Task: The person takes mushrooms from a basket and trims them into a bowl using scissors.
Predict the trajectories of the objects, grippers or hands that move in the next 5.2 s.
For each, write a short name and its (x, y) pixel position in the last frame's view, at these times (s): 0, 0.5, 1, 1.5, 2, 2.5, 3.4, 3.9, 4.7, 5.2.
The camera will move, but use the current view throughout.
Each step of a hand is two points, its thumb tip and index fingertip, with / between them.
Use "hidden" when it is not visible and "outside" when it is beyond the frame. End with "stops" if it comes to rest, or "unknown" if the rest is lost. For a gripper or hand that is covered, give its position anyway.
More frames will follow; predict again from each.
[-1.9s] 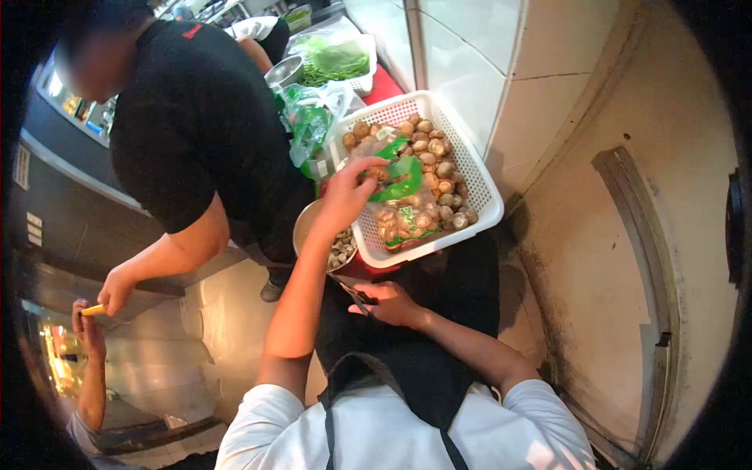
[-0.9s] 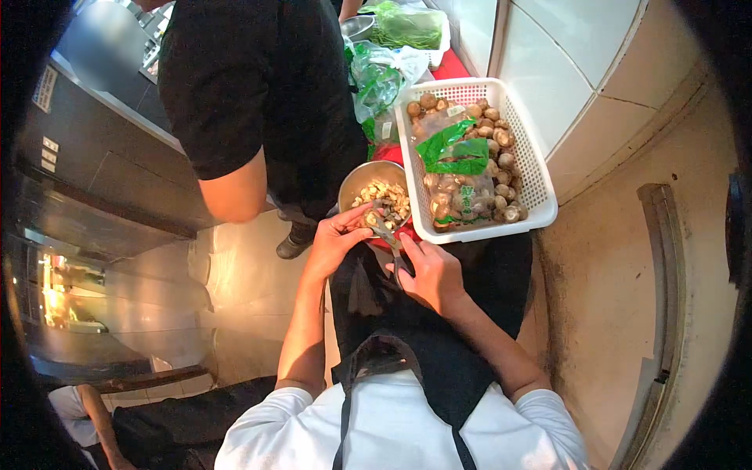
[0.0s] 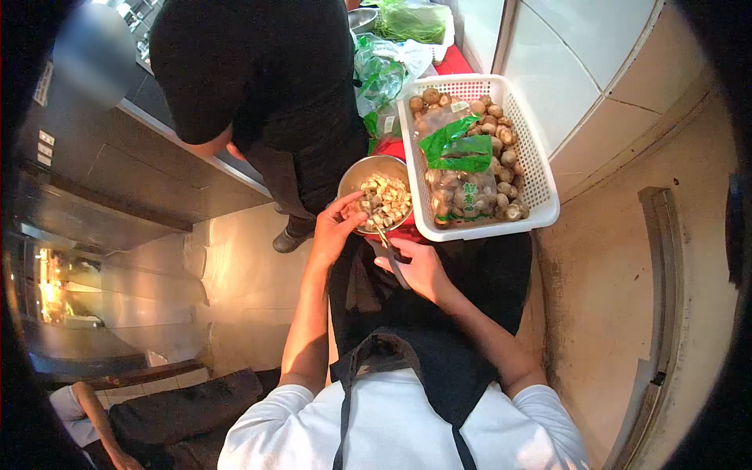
black-handled scissors: (390, 255) (389, 237) (399, 250) (399, 263) (401, 263) (389, 243) (387, 247) (404, 263) (400, 273) (399, 241)
brown mushroom: (356, 208) (362, 210) (401, 183) hidden hidden hidden hidden hidden hidden hidden
brown mushroom: hidden hidden hidden hidden (442, 144) (359, 197) (351, 198) (447, 107) hidden hidden
brown mushroom: hidden hidden hidden hidden hidden hidden hidden hidden (466, 156) (364, 195)
left hand: (365, 216)/(361, 193) (368, 221)/(364, 195) (403, 194)/(402, 167) (450, 166)/(445, 164) (435, 147)/(434, 136) (350, 197)/(353, 184) (345, 197)/(347, 190) (455, 115)/(453, 116) (464, 161)/(461, 148) (357, 193)/(359, 185)
right hand: (379, 260)/(386, 250) (392, 238)/(384, 250) (399, 253)/(387, 256) (391, 271)/(387, 264) (394, 276)/(397, 258) (388, 265)/(402, 239) (375, 250)/(376, 243) (397, 276)/(397, 264) (397, 289)/(399, 268) (397, 266)/(408, 243)

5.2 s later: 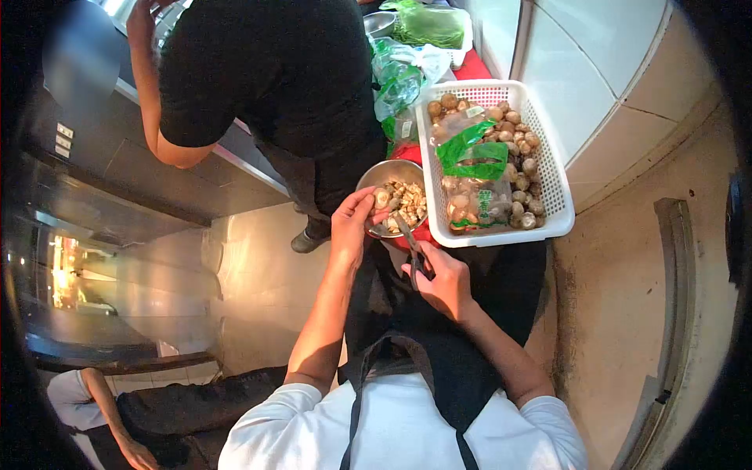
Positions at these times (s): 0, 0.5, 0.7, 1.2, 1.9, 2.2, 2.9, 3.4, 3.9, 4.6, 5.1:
black-handled scissors: (412, 246) (407, 247) (406, 247) (402, 239) (409, 253) (409, 257) (411, 265) (405, 265) (402, 262) (406, 261) (404, 242)
brown mushroom: (380, 199) (385, 212) (384, 216) (381, 211) (374, 210) (373, 202) hidden hidden hidden hidden hidden
brown mushroom: hidden hidden hidden hidden hidden hidden hidden hidden hidden (379, 191) (384, 209)
left hand: (372, 196)/(374, 188) (376, 211)/(379, 202) (375, 215)/(378, 206) (374, 210)/(377, 203) (379, 207)/(376, 198) (384, 204)/(375, 192) (497, 148)/(495, 132) (473, 193)/(470, 190) (480, 185)/(482, 178) (380, 202)/(378, 178) (380, 217)/(383, 197)
right hand: (409, 270)/(421, 247) (407, 267)/(420, 242) (408, 267)/(419, 240) (398, 259)/(408, 236) (399, 258)/(401, 251) (398, 261)/(403, 251) (404, 278)/(405, 251) (404, 282)/(410, 267) (403, 280)/(406, 262) (400, 277)/(409, 253) (405, 264)/(420, 237)

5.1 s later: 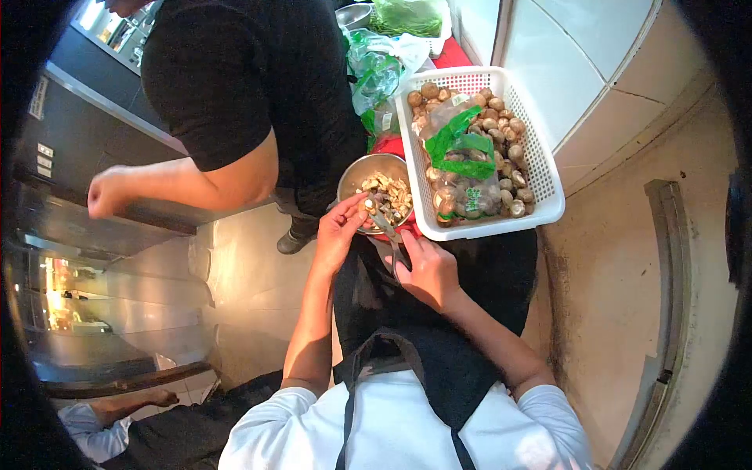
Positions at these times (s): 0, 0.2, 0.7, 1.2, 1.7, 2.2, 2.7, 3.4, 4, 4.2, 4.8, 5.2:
black-handled scissors: (391, 239) (393, 243) (392, 242) (398, 248) (398, 258) (398, 263) (399, 265) (393, 243) (392, 243) (392, 244) (401, 243) (397, 252)
brown mushroom: (368, 206) (372, 212) (368, 209) (362, 185) hidden hidden hidden hidden hidden hidden hidden hidden
brown mushroom: hidden hidden hidden hidden hidden hidden (443, 152) (368, 208) (372, 213) (370, 213) (379, 211) (378, 207)
left hand: (365, 214)/(366, 194) (369, 218)/(371, 200) (366, 212)/(368, 196) (369, 187)/(365, 174) (466, 160)/(463, 161) (452, 185)/(448, 181) (453, 147)/(449, 146) (358, 202)/(364, 191) (362, 208)/(368, 199) (361, 208)/(368, 200) (368, 208)/(376, 196) (366, 204)/(376, 191)
right hand: (393, 261)/(407, 232) (394, 260)/(408, 237) (384, 249)/(383, 248) (395, 257)/(386, 256) (391, 270)/(389, 261) (393, 280)/(396, 269) (393, 278)/(394, 257) (392, 264)/(407, 235) (394, 261)/(405, 236) (396, 259)/(404, 236) (402, 260)/(411, 232) (387, 259)/(390, 249)

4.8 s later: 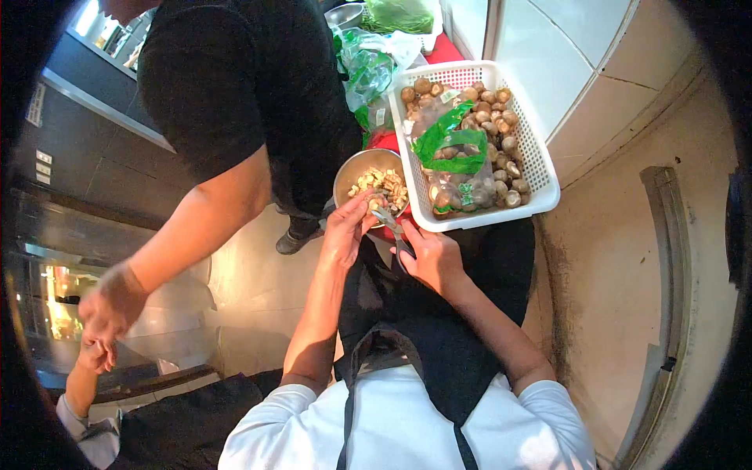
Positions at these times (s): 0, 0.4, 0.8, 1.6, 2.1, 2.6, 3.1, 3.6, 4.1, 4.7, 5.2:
black-handled scissors: (397, 235) (393, 245) (398, 231) (399, 257) (398, 259) (406, 259) (390, 230) (389, 229) (388, 221) (394, 260) (402, 274)
brown mushroom: hidden hidden hidden hidden hidden (417, 161) (351, 194) (368, 201) (355, 195) (438, 94) hidden
left hand: (364, 202)/(372, 191) (362, 198)/(371, 185) (361, 202)/(365, 186) (459, 159)/(454, 163) (451, 183)/(448, 184) (418, 166)/(419, 151) (344, 192)/(346, 176) (361, 205)/(363, 189) (349, 196)/(351, 184) (451, 100)/(446, 106) (457, 189)/(454, 187)
right hand: (399, 252)/(407, 224) (384, 251)/(386, 242) (392, 235)/(384, 236) (390, 266)/(392, 254) (390, 268)/(388, 247) (393, 258)/(392, 253) (389, 255)/(398, 232) (391, 249)/(397, 224) (382, 232)/(378, 230) (391, 276)/(396, 254) (395, 281)/(399, 267)

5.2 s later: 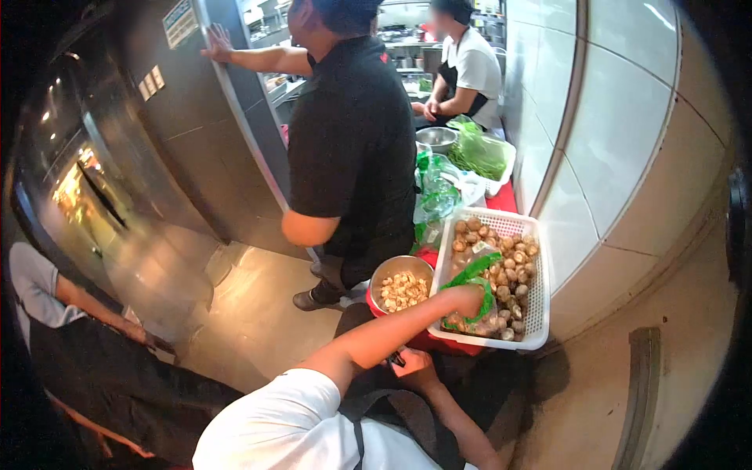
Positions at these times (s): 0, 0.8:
green and clear plastic mushroom bag: (474, 291) (480, 310)
left hand: (467, 315)/(465, 312) (478, 316)/(484, 300)

